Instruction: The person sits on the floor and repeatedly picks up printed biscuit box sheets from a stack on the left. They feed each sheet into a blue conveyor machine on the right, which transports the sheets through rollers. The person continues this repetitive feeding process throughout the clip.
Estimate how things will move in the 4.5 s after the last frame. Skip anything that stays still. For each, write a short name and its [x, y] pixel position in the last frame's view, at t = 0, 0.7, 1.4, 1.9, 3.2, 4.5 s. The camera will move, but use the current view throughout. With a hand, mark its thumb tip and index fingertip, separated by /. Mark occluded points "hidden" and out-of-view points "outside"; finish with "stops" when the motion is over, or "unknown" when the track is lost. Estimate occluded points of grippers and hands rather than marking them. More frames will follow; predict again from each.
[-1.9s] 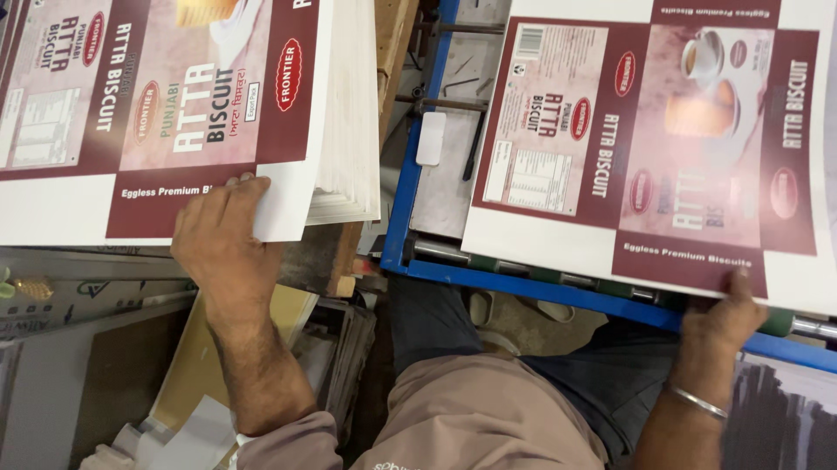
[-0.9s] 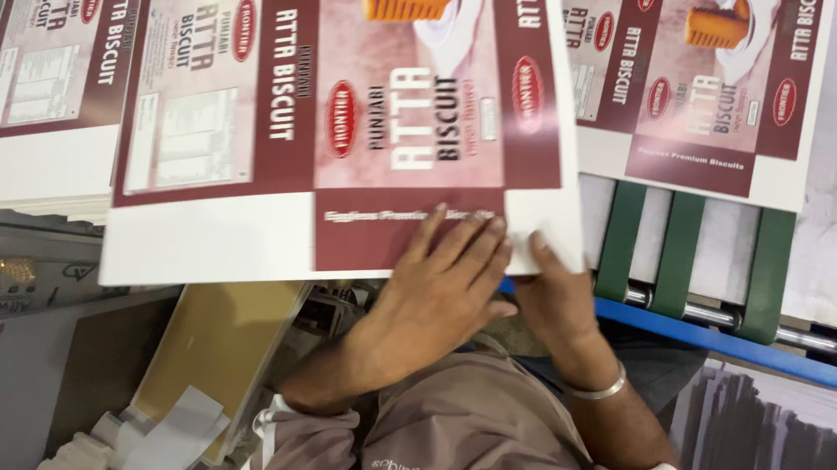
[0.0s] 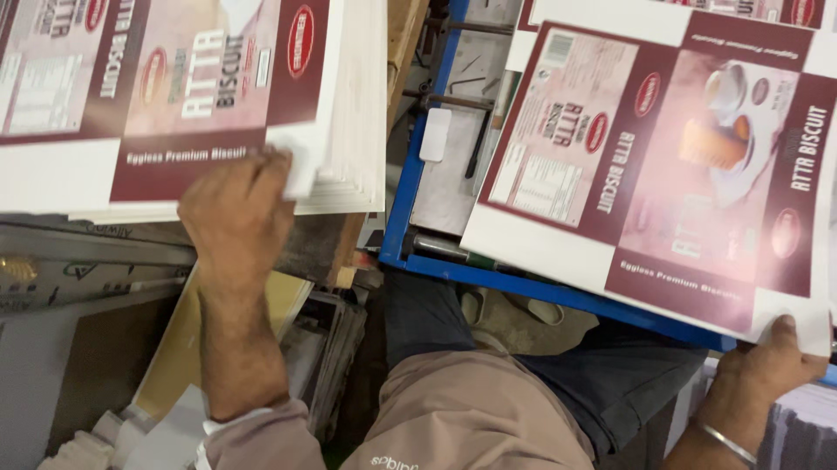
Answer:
printed biscuit box sheet: [667, 163] [655, 181] [666, 97] [666, 97] [666, 97] hidden
printed biscuit box sheet: [154, 72] [171, 58] [166, 62] [160, 55] [644, 202] [703, 60]
printed biscuit box sheet: hidden hidden hidden [297, 141] [185, 45] [173, 42]
left hand: [284, 157]/[284, 148] [285, 177]/[286, 168] [269, 211]/[262, 174] [241, 180]/[235, 150] [307, 164]/[297, 146] [235, 170]/[235, 139]
right hand: [784, 321]/[807, 309] [782, 323]/[794, 310] [646, 288]/[634, 277] [567, 253]/[557, 236] [722, 339]/[735, 327] [646, 276]/[638, 267]

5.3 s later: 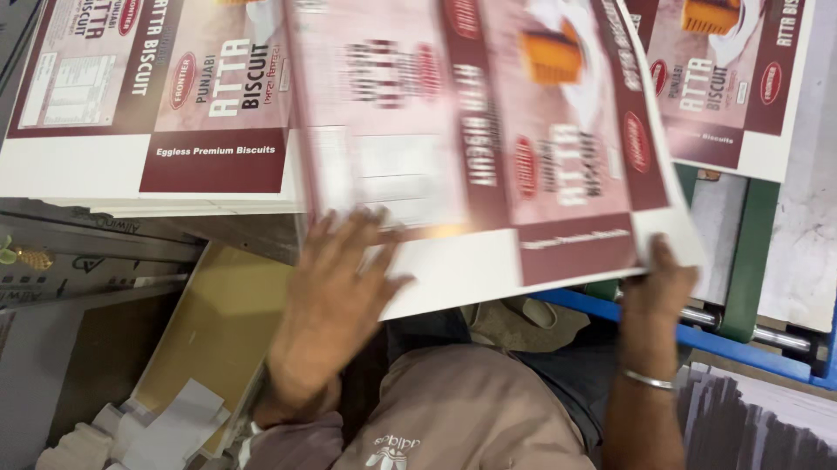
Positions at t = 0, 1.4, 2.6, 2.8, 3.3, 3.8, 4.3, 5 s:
printed biscuit box sheet: [484, 131] [629, 176] [698, 75] [698, 75] [698, 75] [698, 75] hidden hidden
printed biscuit box sheet: [157, 72] [206, 66] [390, 108] [508, 142] [651, 164] [631, 207] [645, 151] [537, 147]
printed biscuit box sheet: hidden hidden [91, 66] [91, 66] [180, 67] [193, 54] [183, 50] [163, 101]
left hand: [410, 272]/[396, 219] [309, 199]/[308, 167] [448, 277]/[431, 212] [367, 227]/[340, 170] [316, 166]/[316, 142] [309, 176]/[311, 157] [306, 181]/[306, 160] [276, 139]/[269, 98]
right hand: [657, 236]/[670, 218] [733, 303]/[744, 307] [587, 225]/[585, 207] [682, 237]/[686, 222] [770, 317]/[791, 301] [748, 375]/[763, 354] [726, 293]/[725, 287] [623, 255]/[611, 240]

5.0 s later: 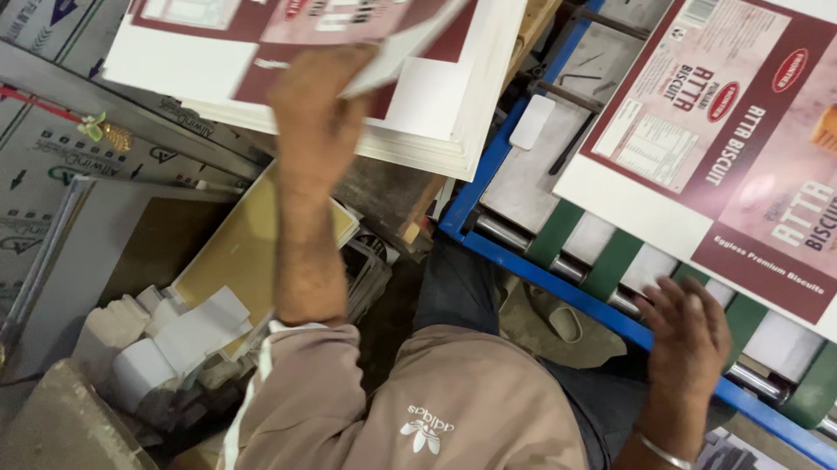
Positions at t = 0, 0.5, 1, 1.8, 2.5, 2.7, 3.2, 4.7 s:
printed biscuit box sheet: [281, 33] [523, 94] [723, 200] [739, 244] [781, 165] [806, 148] [826, 83] [826, 83]
printed biscuit box sheet: [425, 85] [425, 85] [300, 39] outside outside outside outside [738, 225]
left hand: [379, 96]/[384, 52] [519, 260]/[519, 185] [426, 122]/[424, 60] [387, 139]/[400, 114] [385, 153]/[388, 122] [380, 157]/[389, 123] [352, 147]/[357, 106] [389, 147]/[396, 109]
right hand: [695, 300]/[684, 281] [706, 251]/[721, 220] [829, 381]/outside [784, 433]/[806, 425] [778, 338]/[780, 329] [791, 311]/[797, 301] [749, 303]/[742, 295] [791, 414]/[814, 412]

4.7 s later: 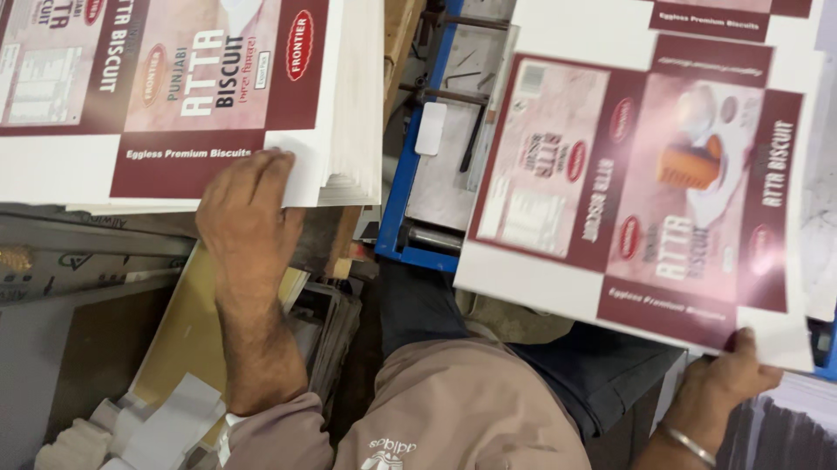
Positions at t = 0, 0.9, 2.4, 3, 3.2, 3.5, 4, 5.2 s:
printed biscuit box sheet: [641, 183] [673, 7] [673, 7] [673, 7] [673, 7] hidden hidden hidden
printed biscuit box sheet: [150, 65] [148, 42] [622, 123] [617, 192] [634, 163] [640, 136] [636, 84] [636, 84]
printed biscuit box sheet: hidden hidden [129, 55] [132, 57] [140, 48] [147, 42] [133, 51] [629, 131]
left hand: [296, 192]/[288, 156] [302, 193]/[282, 160] [291, 179]/[280, 141] [278, 179]/[271, 155] [285, 179]/[274, 161] [293, 185]/[278, 163] [239, 202]/[236, 159] [279, 175]/[275, 138]
right hand: [749, 328]/[767, 321] [709, 268]/[705, 262] [742, 258]/[764, 259] [738, 341]/[752, 328] [754, 308]/[767, 304] [720, 271]/[721, 262] [661, 267]/[654, 258] [749, 262]/[775, 256]

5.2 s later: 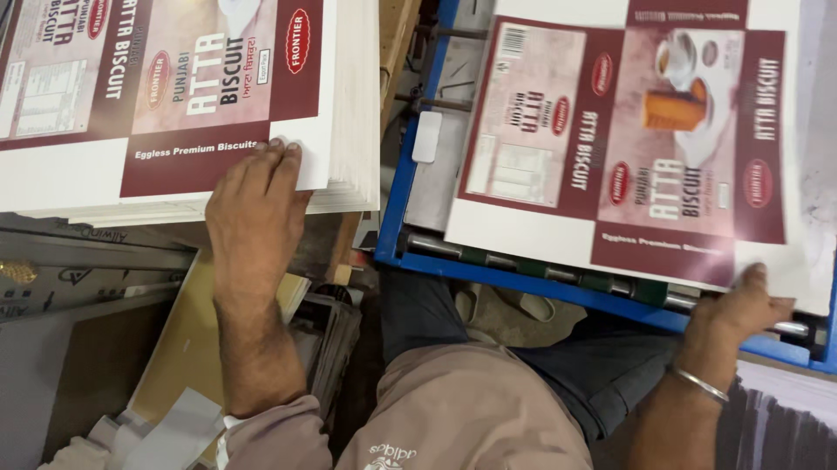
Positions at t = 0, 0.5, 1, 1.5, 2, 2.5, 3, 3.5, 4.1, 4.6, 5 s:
printed biscuit box sheet: [634, 137] [628, 197] [654, 149] [666, 107] [700, 35] [700, 35] [700, 35] [700, 35] hidden hidden hidden
printed biscuit box sheet: [154, 63] [160, 63] [163, 61] [170, 61] [153, 50] [357, 93] [640, 118] [645, 179] [664, 134] [701, 54] [701, 54]
printed biscuit box sheet: hidden hidden hidden hidden [293, 127] [293, 127] [146, 68] [173, 57] [179, 62] [175, 60] [227, 72]
left hand: [298, 183]/[294, 147] [288, 183]/[289, 162] [284, 185]/[289, 166] [295, 216]/[287, 171] [220, 160]/[219, 128] [472, 282]/[457, 225] [299, 181]/[283, 133] [289, 178]/[296, 156] [295, 201]/[293, 166] [265, 191]/[260, 160] [346, 201]/[350, 146]
right hand: [753, 266]/[779, 260] [751, 352]/[765, 337] [749, 287]/[754, 284] [706, 249]/[703, 237] [657, 238]/[648, 230] [548, 211]/[550, 187] [761, 256]/[786, 253] [746, 355]/[762, 331] [739, 272]/[733, 270] [700, 286]/[693, 278] [550, 245]/[540, 215]

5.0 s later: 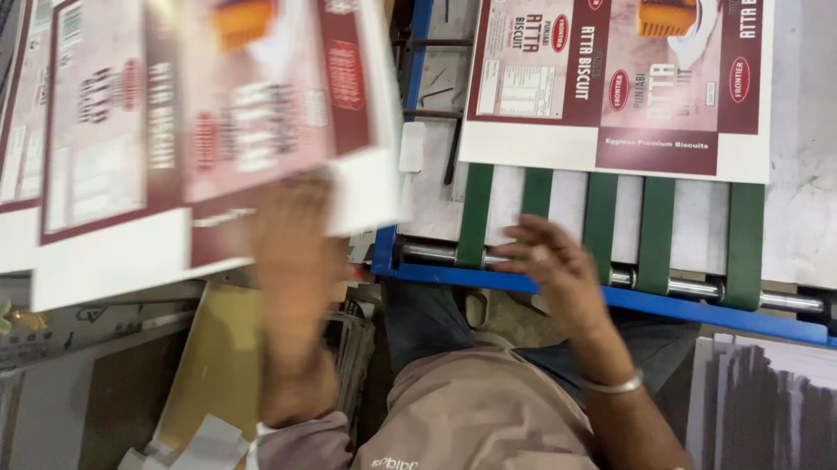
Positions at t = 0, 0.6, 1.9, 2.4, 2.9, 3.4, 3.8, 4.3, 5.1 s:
printed biscuit box sheet: [203, 117] [490, 143] [612, 137] [616, 61] [616, 61] [616, 61] [616, 61] [616, 61] hidden
printed biscuit box sheet: [18, 144] [18, 144] [155, 107] [146, 112] [161, 109] [410, 127] [634, 133] [608, 189] [610, 114]
printed biscuit box sheet: hidden hidden hidden [300, 177] [300, 177] [300, 177] [128, 106] [136, 100] [141, 99]
left hand: [330, 226]/[328, 173] [345, 259]/[318, 214] [281, 229]/[269, 199] [236, 249]/[226, 200] [289, 212]/[276, 181] [390, 302]/[372, 248] [283, 203]/[282, 180] [264, 209]/[264, 186] [269, 234]/[259, 199]
right hand: [536, 249]/[525, 221] [669, 223]/[686, 204] [745, 264]/[754, 258] [703, 273]/[703, 265] [548, 242]/[536, 216] [623, 208]/[628, 190] [763, 255]/[789, 253] [746, 329]/[758, 315] [710, 256]/[701, 250]

